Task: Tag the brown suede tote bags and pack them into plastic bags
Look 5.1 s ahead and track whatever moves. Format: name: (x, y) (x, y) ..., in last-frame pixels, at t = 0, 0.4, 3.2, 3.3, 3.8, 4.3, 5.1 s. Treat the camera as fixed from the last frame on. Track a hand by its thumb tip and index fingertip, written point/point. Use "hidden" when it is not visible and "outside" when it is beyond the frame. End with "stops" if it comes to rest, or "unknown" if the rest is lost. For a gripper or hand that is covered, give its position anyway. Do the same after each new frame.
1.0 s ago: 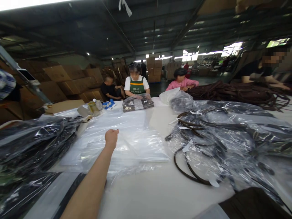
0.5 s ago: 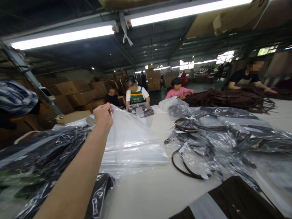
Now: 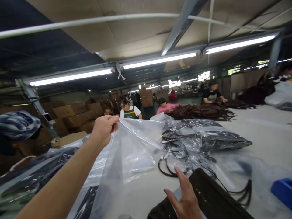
clear plastic bag: (125, 159) (155, 209) outside outside outside outside outside
left hand: (121, 117)/(118, 120) (149, 134)/(145, 140) outside outside outside outside outside
right hand: (169, 182)/(178, 164) (200, 176)/(195, 175) (250, 202)/(252, 206) (247, 187)/(250, 193) (264, 206)/(274, 217) (270, 208)/(267, 208) outside/(278, 218)

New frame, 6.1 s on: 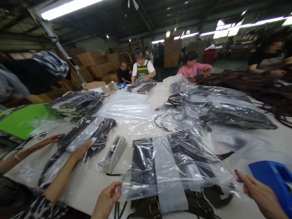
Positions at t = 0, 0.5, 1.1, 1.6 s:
clear plastic bag: (171, 163) (168, 164) (177, 159) (173, 160)
left hand: (122, 193)/(121, 186) (214, 187)/(204, 173) (151, 167)/(153, 168) (207, 181)/(194, 159)
right hand: (239, 176)/(235, 177) (224, 169)/(224, 177) (247, 170)/(244, 174) (240, 168)/(237, 172)

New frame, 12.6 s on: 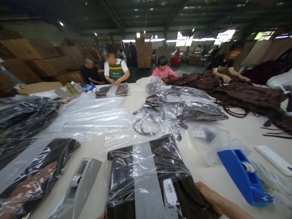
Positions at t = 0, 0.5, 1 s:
clear plastic bag: (145, 170) (137, 153) (134, 154)
brown suede tote bag with paper band: (147, 182) (138, 159) (134, 156)
right hand: (189, 195)/(194, 207) (206, 150)/(208, 151) (239, 102)/(256, 107)

